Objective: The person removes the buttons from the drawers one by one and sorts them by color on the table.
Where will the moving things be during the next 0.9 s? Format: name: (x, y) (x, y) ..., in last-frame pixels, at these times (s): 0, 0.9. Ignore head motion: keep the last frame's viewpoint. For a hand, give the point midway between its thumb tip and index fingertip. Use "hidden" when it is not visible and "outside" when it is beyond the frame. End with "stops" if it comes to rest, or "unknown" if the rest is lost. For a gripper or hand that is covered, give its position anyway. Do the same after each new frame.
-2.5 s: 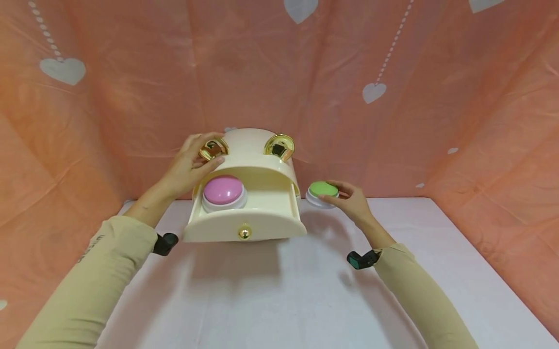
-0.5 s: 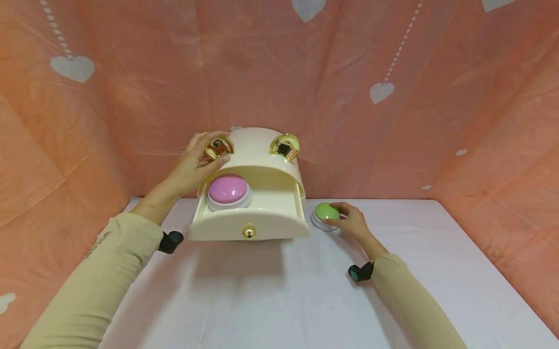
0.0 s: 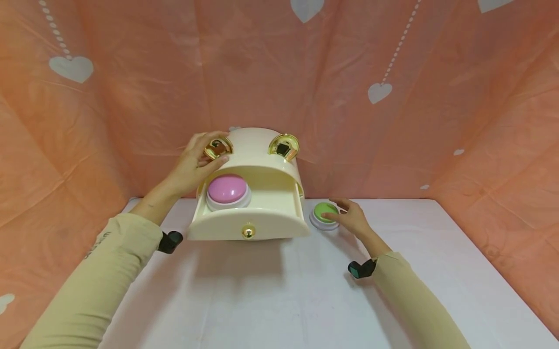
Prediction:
right hand: (323, 207) (315, 187)

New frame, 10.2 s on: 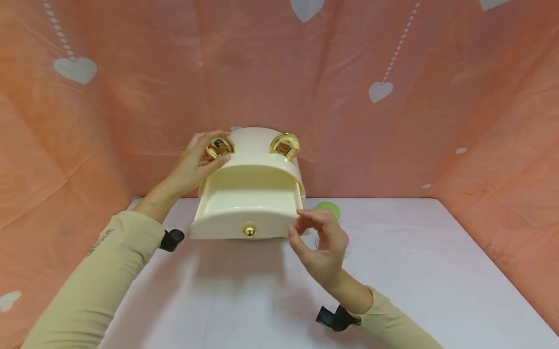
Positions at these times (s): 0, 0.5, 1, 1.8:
cream drawer with arched front and gold knob: (250, 217) (250, 217) (250, 217) (249, 206)
right hand: (291, 220) (263, 233) (249, 234) (243, 216)

